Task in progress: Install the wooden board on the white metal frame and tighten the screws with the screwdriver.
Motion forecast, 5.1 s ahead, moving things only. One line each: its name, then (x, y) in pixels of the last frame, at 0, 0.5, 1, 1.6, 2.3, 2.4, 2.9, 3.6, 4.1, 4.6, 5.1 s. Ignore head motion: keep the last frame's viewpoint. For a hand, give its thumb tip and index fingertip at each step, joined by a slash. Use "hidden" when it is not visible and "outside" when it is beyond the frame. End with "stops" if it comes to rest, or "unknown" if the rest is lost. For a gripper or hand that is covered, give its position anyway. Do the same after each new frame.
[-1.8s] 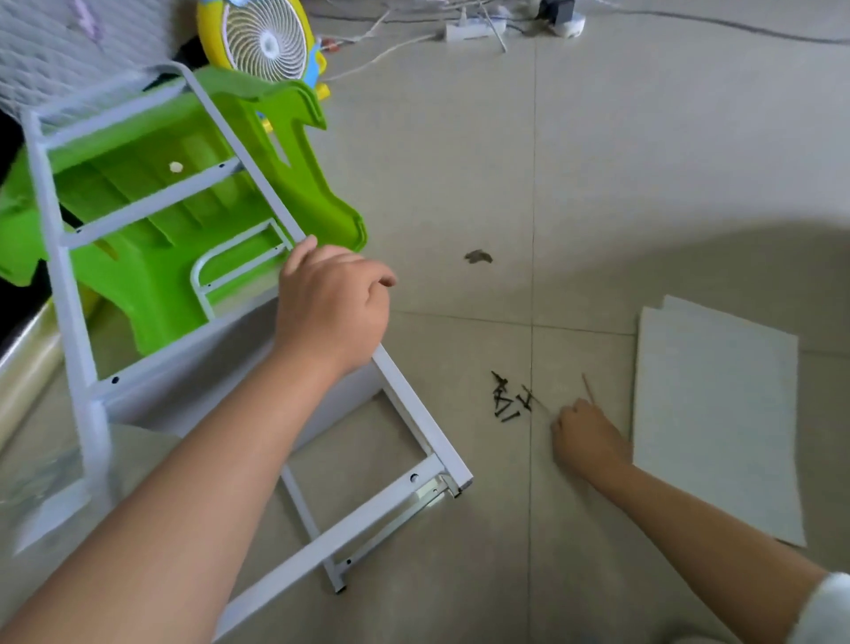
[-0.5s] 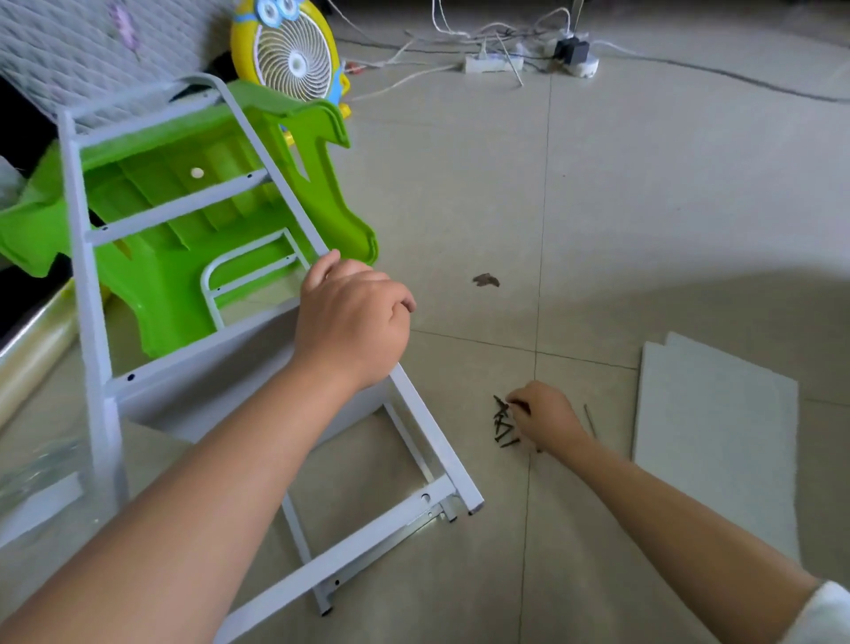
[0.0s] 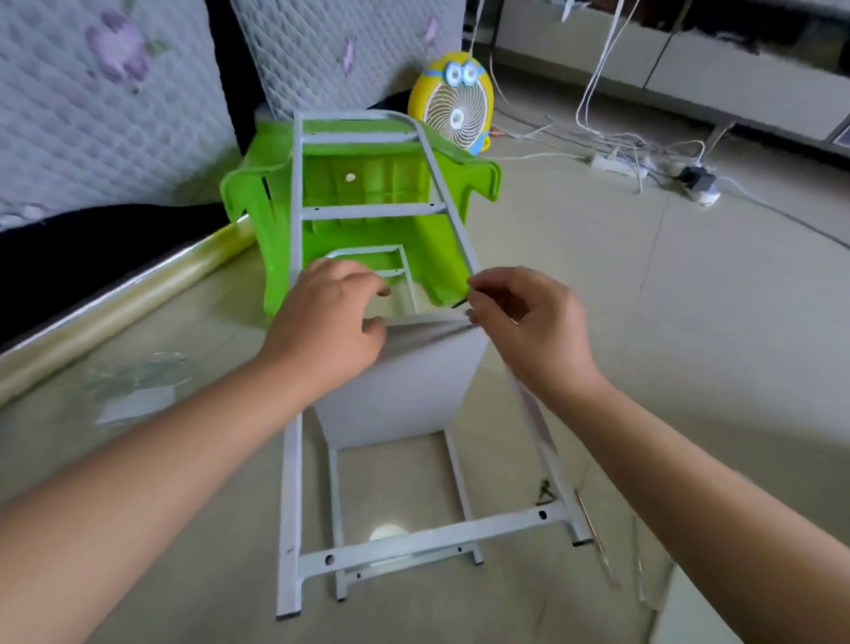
white metal rack frame with attached shelf: (396, 339) (367, 347) (354, 351) (351, 354) (339, 363) (335, 363) (362, 360) (366, 346) (366, 355) stops
black screw: (461, 301) (344, 315) (344, 319) (334, 321) (329, 326) (325, 326) (325, 324) (325, 320) (321, 328) (328, 323) (329, 322)
left hand: (372, 320)/(378, 292) (311, 329)/(323, 314) (304, 325)/(291, 331) (309, 339)/(313, 315) (297, 340)/(299, 335) (293, 341)/(297, 342) (299, 340)/(295, 314) (298, 341)/(294, 319) (301, 342)/(295, 323) (306, 337)/(298, 345) (302, 341)/(298, 321)
right hand: (471, 291)/(463, 283) (339, 298)/(333, 296) (335, 298)/(327, 300) (325, 296)/(319, 300) (321, 309)/(321, 314) (313, 313)/(318, 322) (298, 309)/(299, 313) (303, 311)/(323, 301) (296, 318)/(337, 318) (300, 306)/(339, 306) (330, 328)/(339, 328)

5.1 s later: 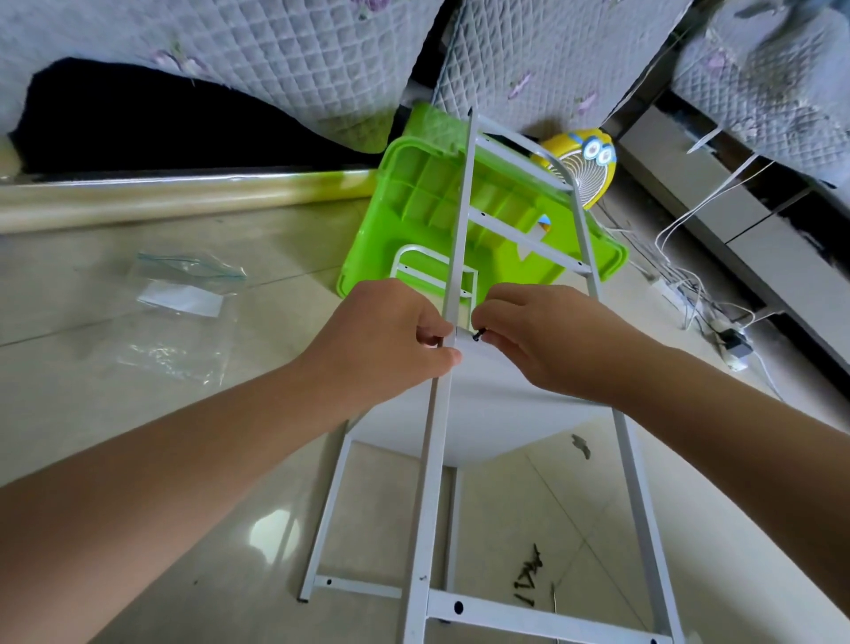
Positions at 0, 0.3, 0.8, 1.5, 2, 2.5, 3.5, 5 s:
white metal rack frame with attached shelf: (515, 388) (510, 403) (515, 388) (512, 400) (512, 383) (536, 381) (541, 396) (526, 378)
clear-handled screwdriver: (554, 600) (554, 600) (554, 600) (554, 600) (554, 600) (554, 600) (659, 521) (580, 299)
left hand: (463, 342)/(457, 319) (462, 345)/(456, 321) (463, 343)/(457, 317) (464, 344)/(460, 324) (466, 342)/(442, 345) (605, 408)/(566, 393) (654, 449)/(618, 427) (455, 332)/(447, 313)
right hand: (488, 342)/(489, 345) (463, 316)/(493, 346) (479, 335)/(467, 321) (510, 340)/(510, 340) (471, 325)/(509, 347) (635, 512)/(629, 525) (638, 525)/(635, 532) (602, 266)/(602, 268)

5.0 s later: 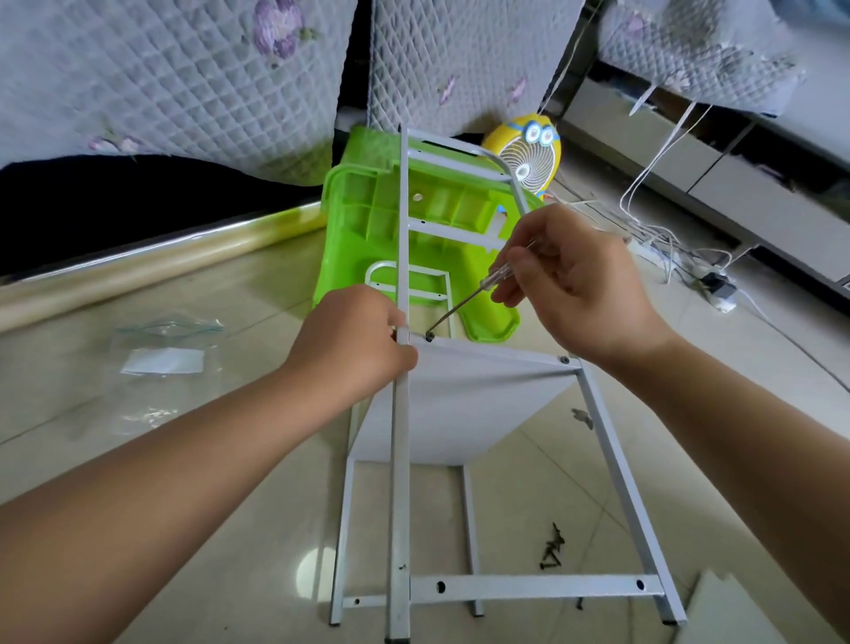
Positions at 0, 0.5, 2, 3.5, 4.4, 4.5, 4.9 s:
clear-handled screwdriver: (483, 285) (479, 276) (467, 268) (484, 281) (460, 311) (463, 313) (520, 284)
left hand: (409, 338)/(400, 321) (415, 344)/(391, 355) (419, 353)/(405, 337) (414, 358)/(407, 339) (407, 349)/(402, 336) (409, 349)/(405, 338) (403, 346)/(401, 326)
right hand: (514, 250)/(509, 252) (485, 243)/(484, 251) (462, 237)/(468, 227) (486, 241)/(482, 260) (457, 276)/(463, 278) (459, 279)/(467, 284) (536, 264)/(547, 286)

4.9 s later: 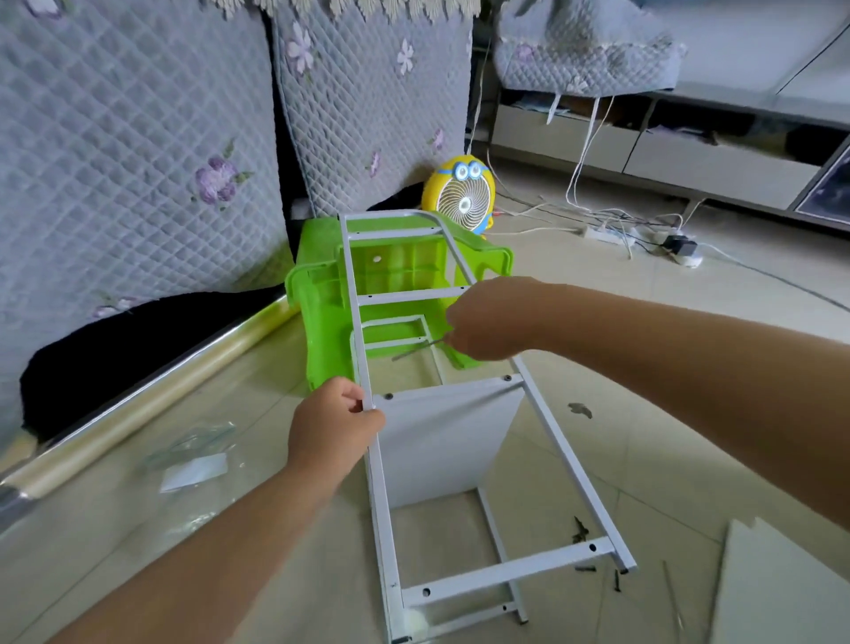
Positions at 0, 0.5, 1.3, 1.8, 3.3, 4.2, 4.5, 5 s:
white metal rack frame with attached shelf: (448, 401) (418, 407) (404, 403) (415, 425) (356, 397) (570, 458) stops
clear-handled screwdriver: (436, 343) (630, 488) (636, 590) (638, 602) stops
white wooden board: (777, 591) (777, 591) (777, 591) (777, 591) (777, 591) (777, 591) outside (847, 637)
left hand: (372, 410)/(366, 394) (551, 384)/(506, 371) (507, 376)/(490, 381) (507, 402)/(494, 393) (286, 543)/(325, 466) (709, 589)/(714, 581) outside/(706, 631) (736, 593)/(742, 617)
right hand: (447, 322)/(466, 332) (645, 502)/(641, 504) (636, 591)/(643, 606) (607, 472)/(612, 469) (448, 440)/(468, 438) outside outside outside

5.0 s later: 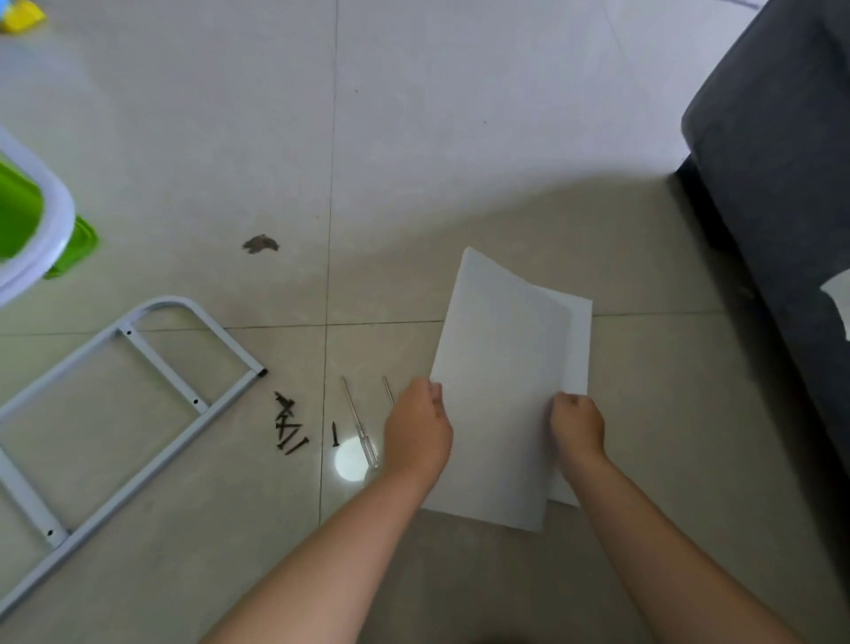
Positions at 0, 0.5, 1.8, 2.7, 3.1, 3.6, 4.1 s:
white metal rack frame with attached shelf: (86, 372) (86, 372) outside outside outside outside hidden
white wooden board: (494, 392) (300, 487) hidden hidden hidden outside outside
left hand: (429, 379)/(437, 400) (225, 420)/(245, 419) outside outside outside outside outside
right hand: (560, 396)/(550, 403) (441, 344)/(429, 347) outside outside outside (35, 425)/(95, 469) outside

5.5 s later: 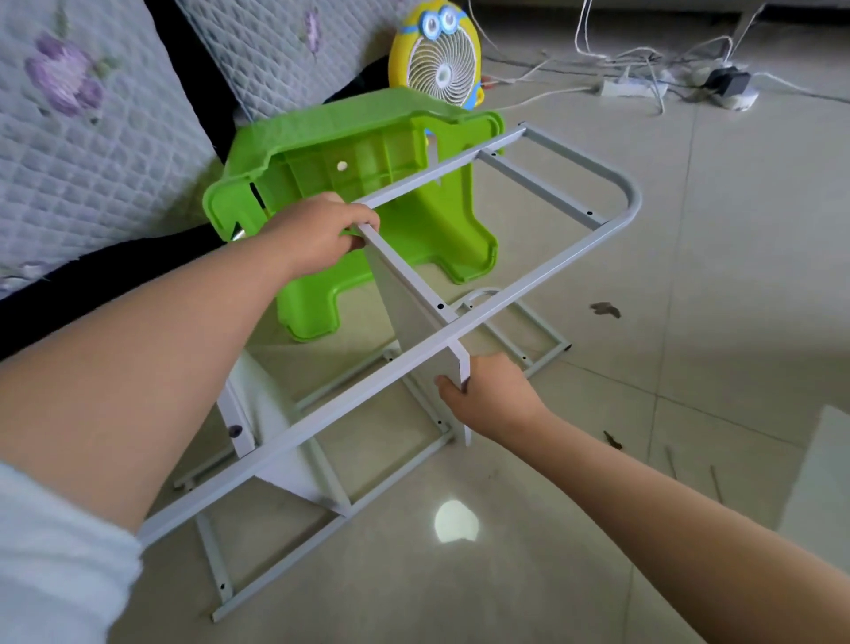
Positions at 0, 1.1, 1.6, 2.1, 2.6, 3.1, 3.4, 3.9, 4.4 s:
white metal rack frame with attached shelf: (312, 365) (290, 375) (296, 381) (309, 383) (302, 395) stops
white wooden board: (416, 319) (396, 329) (397, 336) (402, 337) (399, 349) (410, 343) (402, 350) stops
left hand: (365, 237)/(377, 228) (325, 243)/(337, 235) (330, 251)/(339, 237) (347, 288)/(345, 269) (341, 289)/(340, 269) (343, 258)/(343, 246) stops
right hand: (442, 371)/(479, 395) (420, 377)/(456, 396) (424, 383)/(471, 398) (432, 379)/(481, 398) (432, 386)/(481, 410) (440, 380)/(477, 406) (430, 390)/(474, 412) stops

